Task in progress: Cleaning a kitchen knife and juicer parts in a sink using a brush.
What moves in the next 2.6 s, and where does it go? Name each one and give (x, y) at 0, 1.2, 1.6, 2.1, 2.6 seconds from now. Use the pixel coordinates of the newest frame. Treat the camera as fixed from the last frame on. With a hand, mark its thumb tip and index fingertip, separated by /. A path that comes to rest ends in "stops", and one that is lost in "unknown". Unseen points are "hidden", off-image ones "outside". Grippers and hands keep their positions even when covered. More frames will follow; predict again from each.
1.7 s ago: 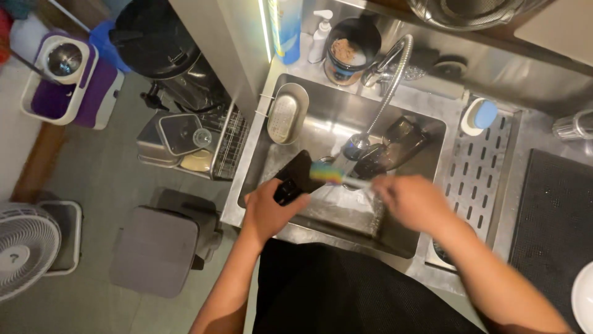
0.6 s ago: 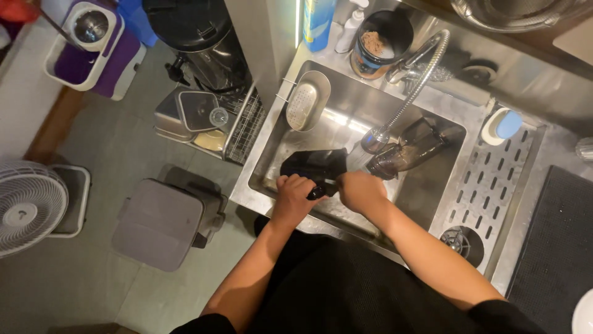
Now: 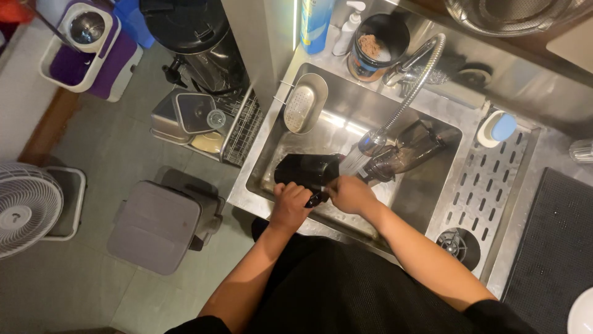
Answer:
white brush with rainbow bristles: hidden (336, 175) (328, 177) (338, 189) (383, 78)
black juicer jug: (307, 173) (295, 170) (305, 174) (301, 172) (317, 177)
left hand: (315, 202)/(309, 201) (306, 204)/(302, 198) (316, 203)/(308, 202) (310, 202)/(305, 200) (337, 196)/(323, 186)
right hand: (328, 191)/(329, 192) (343, 184)/(341, 186) (332, 180)/(332, 181) (347, 197)/(349, 197) (389, 99)/(379, 106)

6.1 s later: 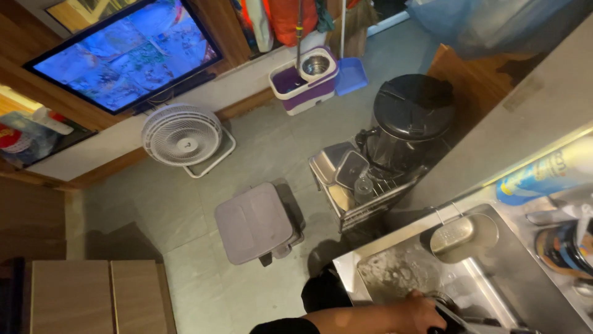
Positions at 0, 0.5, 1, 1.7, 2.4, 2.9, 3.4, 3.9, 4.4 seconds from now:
black juicer jug: (448, 320) (426, 317) (426, 317) outside outside outside outside stops
dark round juicer bowl with spout: outside outside outside outside outside outside outside (470, 324) (443, 308)
left hand: outside outside/(426, 319) outside/(435, 321) outside/(482, 330) outside outside (415, 307)/(412, 303) (436, 314)/(435, 298) (424, 287)/(418, 284)

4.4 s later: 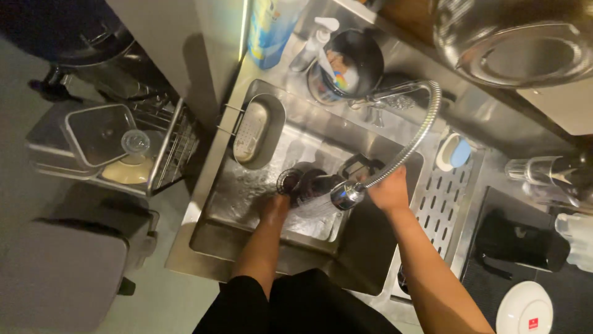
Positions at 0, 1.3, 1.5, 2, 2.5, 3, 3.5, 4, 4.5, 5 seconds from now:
smoky transparent juicer lid with feed chute: (359, 173) (333, 223) (314, 219) (277, 207) (306, 214) (286, 201) (284, 192) (299, 196) (331, 213) (316, 217)
dark round juicer bowl with spout: (307, 184) (278, 153) stops
flexible chrome faucet sprayer: (347, 195) (347, 195) (347, 195) (347, 190) (336, 182) (351, 196) (355, 193) (357, 202) (353, 199) (353, 199)
left hand: (285, 189)/(280, 190) (266, 190)/(253, 176) (301, 226)/(307, 196) (291, 230)/(288, 206) (300, 217)/(285, 194) (268, 209)/(273, 209) (263, 207)/(268, 205) (280, 206)/(288, 208) (309, 203)/(310, 207) (316, 234)/(323, 220)
right hand: (364, 179)/(380, 164) (340, 234)/(362, 211) (318, 234)/(336, 205) (335, 212)/(339, 189) (359, 215)/(356, 210) (360, 196)/(360, 177) (353, 194)/(352, 184) (378, 202)/(365, 187) (365, 220)/(363, 216) (370, 209)/(377, 200)

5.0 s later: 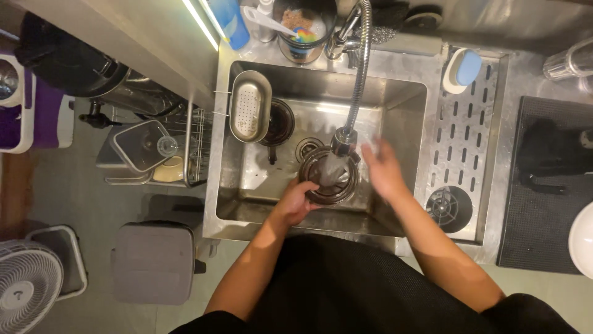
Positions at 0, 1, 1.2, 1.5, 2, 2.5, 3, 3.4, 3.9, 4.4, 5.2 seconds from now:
smoky transparent juicer lid with feed chute: (328, 174) (333, 167) (329, 164) (328, 165) (316, 170) (331, 161) (322, 171) (300, 174) (303, 175) (298, 173) (324, 182)
left hand: (316, 184)/(323, 172) (326, 173)/(328, 161) (321, 173)/(321, 161) (320, 179)/(320, 165) (336, 185)/(325, 160) (350, 193)/(351, 170) (316, 167)/(312, 160) (314, 183)/(298, 158) (321, 183)/(311, 158) (313, 183)/(303, 157) (310, 182)/(306, 162)
right hand: (363, 149)/(372, 140) (332, 129)/(331, 123) (340, 131)/(342, 125) (343, 137)/(338, 130) (324, 150)/(315, 166) (356, 166)/(350, 169) (350, 194)/(345, 193) (336, 164)/(328, 149) (320, 158)/(329, 155) (321, 171)/(319, 169) (338, 159)/(334, 149)

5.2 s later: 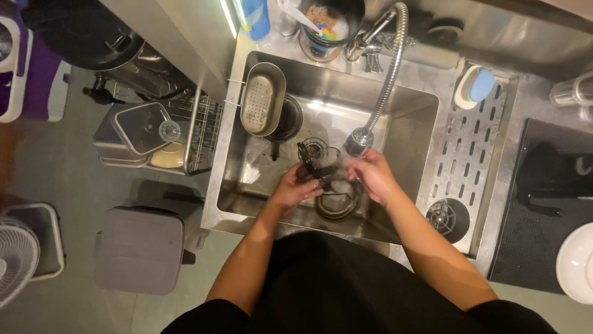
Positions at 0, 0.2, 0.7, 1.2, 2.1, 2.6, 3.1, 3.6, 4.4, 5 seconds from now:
smoky transparent juicer lid with feed chute: (329, 184) (342, 186) (363, 190) (339, 186) (353, 190) (332, 186) (321, 177) (324, 174) (314, 171) (320, 179)
left hand: (315, 183)/(312, 163) (326, 187)/(329, 169) (358, 168)/(359, 154) (353, 157)/(348, 141) (338, 190)/(333, 180) (321, 189)/(319, 181) (316, 185)/(308, 181) (305, 174)/(302, 178) (294, 175)/(299, 175) (285, 171)/(291, 176)
right hand: (346, 163)/(342, 153) (341, 187)/(346, 155) (361, 199)/(376, 167) (340, 189)/(353, 158) (353, 199)/(366, 170) (338, 199)/(348, 178) (335, 198)/(341, 188) (376, 173)/(374, 181) (340, 158)/(328, 166) (333, 196)/(333, 188)

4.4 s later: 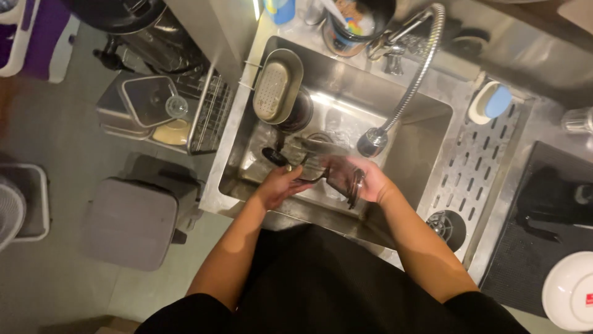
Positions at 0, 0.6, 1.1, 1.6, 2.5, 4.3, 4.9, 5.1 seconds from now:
smoky transparent juicer lid with feed chute: (320, 167) (324, 175) (355, 176) (320, 167) (342, 158) (541, 264) stops
left hand: (300, 169)/(306, 169) (290, 164)/(295, 169) (309, 170)/(306, 172) (278, 165)/(285, 165) (342, 216)/(325, 185) (363, 213)/(361, 202) (289, 132)/(282, 133) (288, 140)/(282, 137)
right hand: (350, 156)/(336, 163) (339, 193)/(338, 186) (362, 198)/(355, 190) (347, 197)/(339, 179) (389, 205)/(369, 185) unknown

